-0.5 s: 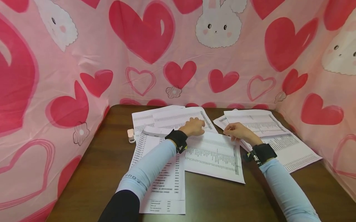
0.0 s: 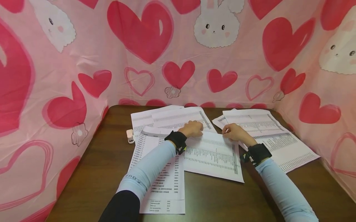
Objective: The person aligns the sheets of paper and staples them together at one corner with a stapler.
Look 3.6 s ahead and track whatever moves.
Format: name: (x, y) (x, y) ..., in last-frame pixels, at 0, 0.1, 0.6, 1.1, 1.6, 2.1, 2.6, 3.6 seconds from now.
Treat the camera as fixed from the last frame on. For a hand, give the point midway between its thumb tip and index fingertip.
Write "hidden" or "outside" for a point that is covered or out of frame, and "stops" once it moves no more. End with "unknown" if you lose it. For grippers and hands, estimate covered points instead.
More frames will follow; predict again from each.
printed white paper sheet: (206, 154) (207, 153) (208, 153) (207, 150) (210, 142) (209, 128) (207, 121) (206, 99)
left hand: (200, 132) (200, 132) (202, 131) (201, 128) (200, 119) (194, 108) (188, 104) (177, 93)
right hand: (222, 136) (222, 135) (224, 133) (230, 132) (237, 121) (238, 123) (240, 118) (228, 109)

